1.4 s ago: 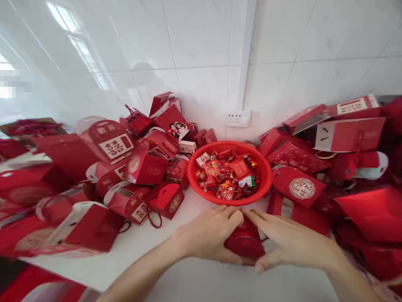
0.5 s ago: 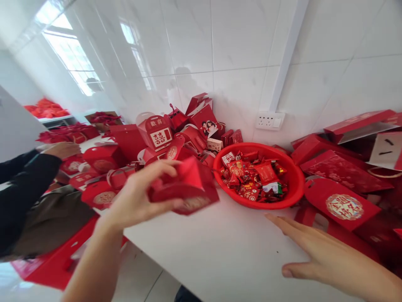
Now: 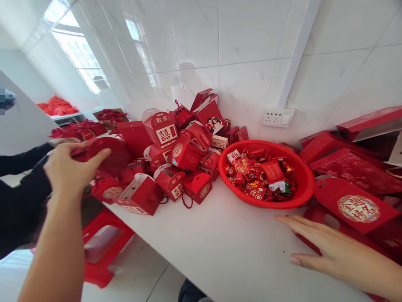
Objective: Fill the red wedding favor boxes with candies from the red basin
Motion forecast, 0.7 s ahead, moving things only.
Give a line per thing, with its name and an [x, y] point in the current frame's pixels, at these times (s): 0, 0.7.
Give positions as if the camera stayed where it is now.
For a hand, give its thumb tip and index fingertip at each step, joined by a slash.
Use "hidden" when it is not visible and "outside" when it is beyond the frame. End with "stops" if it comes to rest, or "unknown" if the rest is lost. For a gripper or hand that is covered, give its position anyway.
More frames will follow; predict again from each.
red favor box with gold emblem: [104, 156] [114, 160]
left hand: [110, 150]/[92, 146] [124, 149]/[107, 152]

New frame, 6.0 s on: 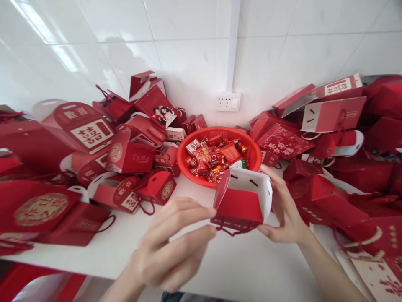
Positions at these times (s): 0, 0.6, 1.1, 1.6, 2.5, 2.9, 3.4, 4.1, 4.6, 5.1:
red favor box with gold lettering and cord handles: [242, 200] [228, 218] [219, 223] [223, 224] [224, 226] [224, 229] [228, 229] [205, 197] [222, 157] [239, 151]
left hand: [191, 237]/[209, 235] [218, 208]/[218, 216] [211, 238]/[223, 203] [213, 239]/[224, 205] [204, 220]/[210, 232] [209, 234]/[212, 209] [211, 233]/[212, 204] [169, 198]/[166, 205] [183, 152]/[173, 154] [235, 164]/[233, 148]
right hand: [253, 223]/[261, 169] [238, 234]/[239, 190] [234, 235]/[234, 183] [235, 238]/[230, 189] [238, 205]/[239, 209] [239, 199]/[237, 212] [245, 198]/[247, 207] [254, 164]/[228, 161] [246, 169]/[242, 133] [231, 164]/[249, 129]

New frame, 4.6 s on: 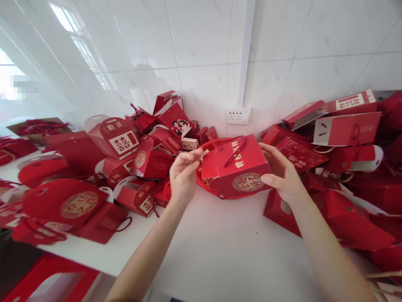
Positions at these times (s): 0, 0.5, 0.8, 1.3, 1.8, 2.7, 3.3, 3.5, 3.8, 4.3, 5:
red favor box with gold lettering and cord handles: [235, 166] [251, 161] [247, 158] [246, 152] [251, 157] [256, 150] [258, 149] [256, 161] [250, 165] [243, 160] [228, 139]
left hand: [200, 160]/[191, 162] [247, 173]/[245, 159] [249, 174]/[240, 151] [241, 171]/[245, 149] [245, 176]/[245, 155] [237, 165]/[232, 146] [244, 174]/[256, 181] [248, 175]/[264, 175] [241, 165]/[250, 161] [231, 167]/[241, 150] [242, 165]/[236, 154]
right hand: [258, 178]/[254, 145] [243, 173]/[260, 142] [242, 169]/[257, 142] [244, 164]/[257, 150] [263, 158]/[261, 156] [263, 171]/[261, 146] [254, 160]/[276, 140] [254, 164]/[273, 139] [253, 168]/[264, 137] [263, 166]/[265, 141] [229, 189]/[241, 145]

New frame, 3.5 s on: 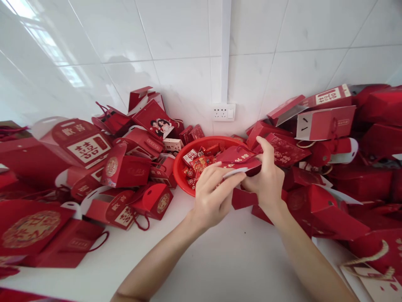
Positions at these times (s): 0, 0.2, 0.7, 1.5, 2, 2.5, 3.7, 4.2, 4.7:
red favor box with gold lettering and cord handles: [239, 164] [232, 169] [224, 165] [205, 142] [219, 143] [227, 150] [69, 236] [239, 255] outside
left hand: [230, 181]/[247, 179] [222, 170]/[231, 165] [211, 173]/[218, 155] [224, 169]/[217, 156] [216, 180]/[217, 154] [187, 149]/[184, 130] [60, 251]/[66, 230] [212, 242]/[216, 238] [226, 242]/[228, 234]
right hand: [238, 166]/[256, 138] [236, 171]/[246, 137] [246, 168]/[247, 141] [209, 198]/[218, 149] [240, 156]/[261, 131] [248, 157]/[261, 140] [240, 188]/[231, 173] [256, 272]/[248, 269] outside

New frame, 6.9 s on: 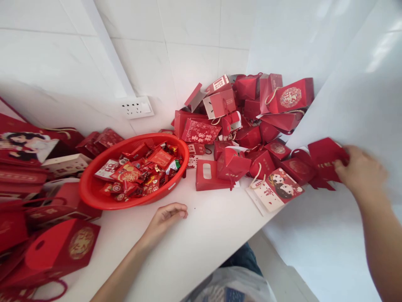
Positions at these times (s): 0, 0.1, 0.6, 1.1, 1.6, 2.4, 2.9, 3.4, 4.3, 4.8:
red favor box with gold lettering and cord handles: hidden [323, 162] [307, 154] [303, 157] [303, 157] [303, 157] hidden hidden hidden hidden
red favor box with white interior: [233, 164] [233, 164] [233, 164] [233, 164] [232, 168] [182, 222] [178, 223] [167, 225] stops
left hand: [187, 213]/[186, 212] [187, 213]/[186, 212] [187, 213]/[187, 212] [189, 209]/[189, 205] [213, 182]/[217, 173] [165, 233]/[168, 226] [169, 245]/[168, 199] [148, 232]/[143, 211] [145, 186]/[148, 192] [159, 173]/[163, 161]

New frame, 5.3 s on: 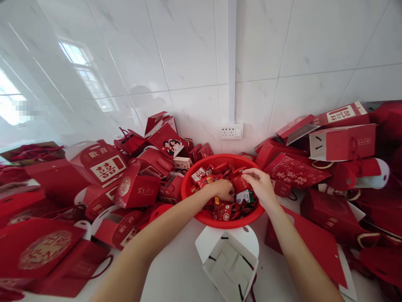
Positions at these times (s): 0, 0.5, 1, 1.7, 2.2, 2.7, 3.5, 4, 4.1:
red wrapped candy with pale end: hidden [238, 172] [238, 169] [246, 167] [250, 169] [259, 166] stops
red and gold wrapped candy: hidden hidden hidden [228, 178] [237, 175] [247, 165] stops
left hand: [230, 200]/[229, 198] [233, 171]/[225, 171] [231, 176]/[233, 173] [226, 176]/[228, 179] [237, 173]/[238, 173] [242, 188]/[242, 186] [230, 190]/[230, 185] [239, 205]/[242, 202] [240, 205]/[246, 192]
right hand: [242, 174]/[241, 173] [239, 173]/[240, 172] [240, 173]/[241, 171] [252, 173]/[248, 166] [238, 174]/[242, 173] [248, 166]/[254, 173] stops

